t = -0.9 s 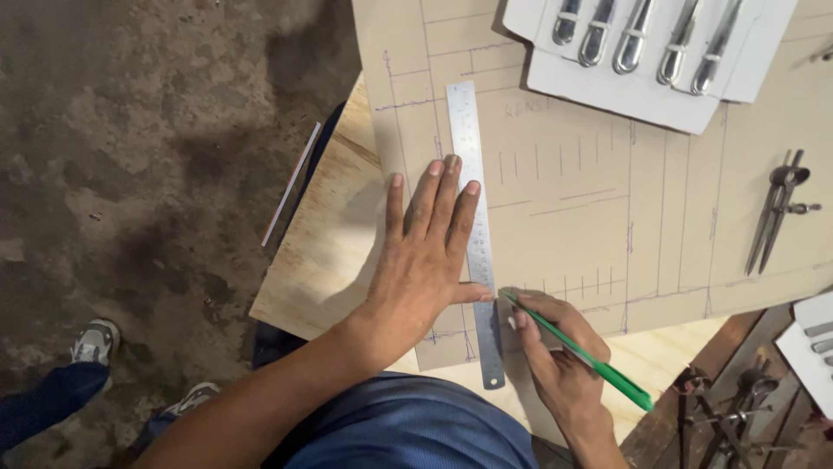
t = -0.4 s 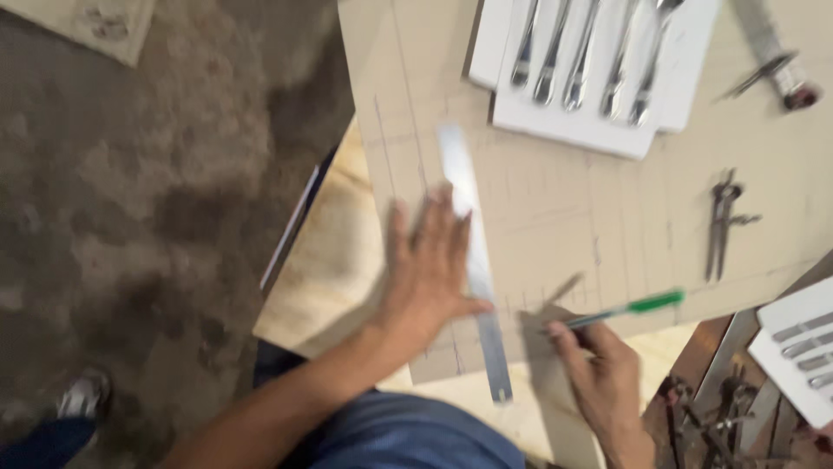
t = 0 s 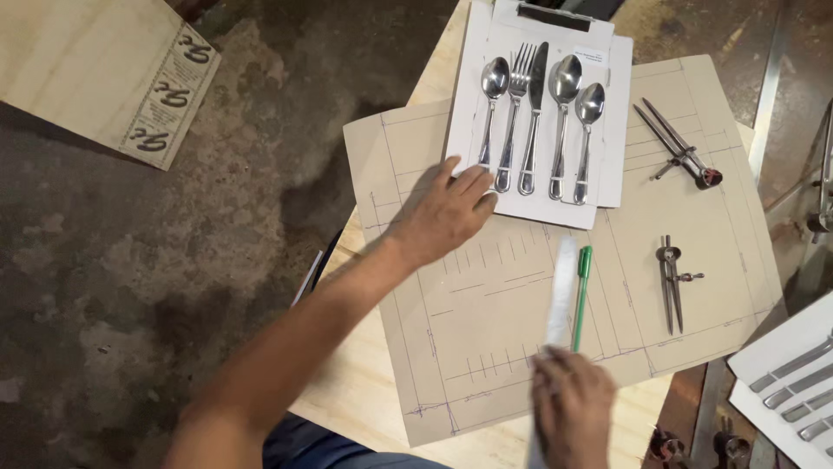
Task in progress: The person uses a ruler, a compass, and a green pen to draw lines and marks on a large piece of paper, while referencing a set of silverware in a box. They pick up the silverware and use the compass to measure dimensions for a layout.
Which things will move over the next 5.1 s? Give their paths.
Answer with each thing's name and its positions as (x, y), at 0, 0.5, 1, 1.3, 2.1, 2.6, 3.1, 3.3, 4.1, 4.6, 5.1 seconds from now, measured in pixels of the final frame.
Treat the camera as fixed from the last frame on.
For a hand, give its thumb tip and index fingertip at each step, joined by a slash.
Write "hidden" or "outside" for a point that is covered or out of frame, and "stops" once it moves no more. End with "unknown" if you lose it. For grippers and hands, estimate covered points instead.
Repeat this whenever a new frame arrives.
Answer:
steel ruler: (556, 341) (577, 338) stops
white box of silverware: (540, 111) (469, 176) (487, 210) stops
small metal spring compass: (670, 281) (628, 261) (605, 266) (464, 285) (458, 226) (457, 240) (454, 241) (454, 243) stops
left hand: (473, 211)/(482, 197) (415, 317)/(418, 311) (449, 281)/(463, 269) (458, 280)/(458, 330) (447, 227)/(453, 257) (456, 251)/(456, 257) (450, 252)/(444, 254) (450, 252)/(448, 251) (452, 258)/(442, 258) (452, 257)/(457, 248) (456, 259)/(450, 253)
right hand: (534, 381)/(537, 358) (629, 274)/(621, 249) (610, 266)/(610, 255) (531, 285)/(535, 255) (501, 242)/(498, 208) (473, 252)/(472, 231) stops

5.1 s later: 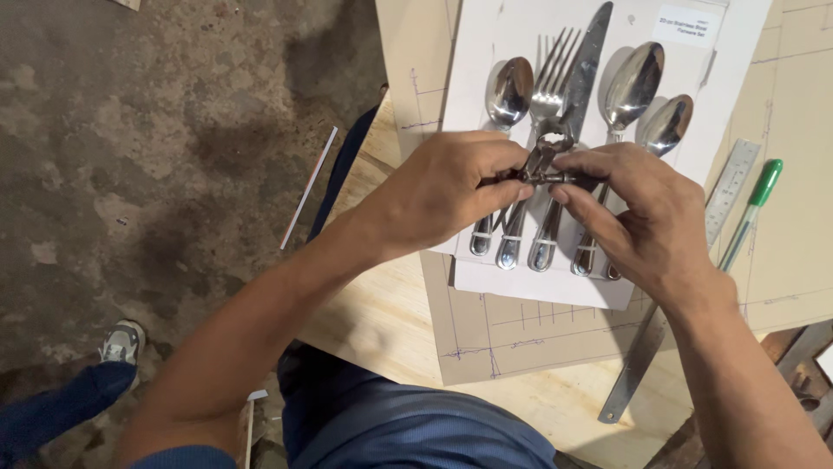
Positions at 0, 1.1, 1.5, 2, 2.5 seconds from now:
left hand: (527, 197)/(518, 186) (530, 195)/(510, 186) (532, 198)/(499, 192) (531, 201)/(515, 195) (503, 253)/(493, 192)
right hand: (557, 193)/(566, 159) (562, 194)/(564, 161) (566, 197)/(567, 166) (566, 204)/(567, 177) (551, 199)/(559, 161)

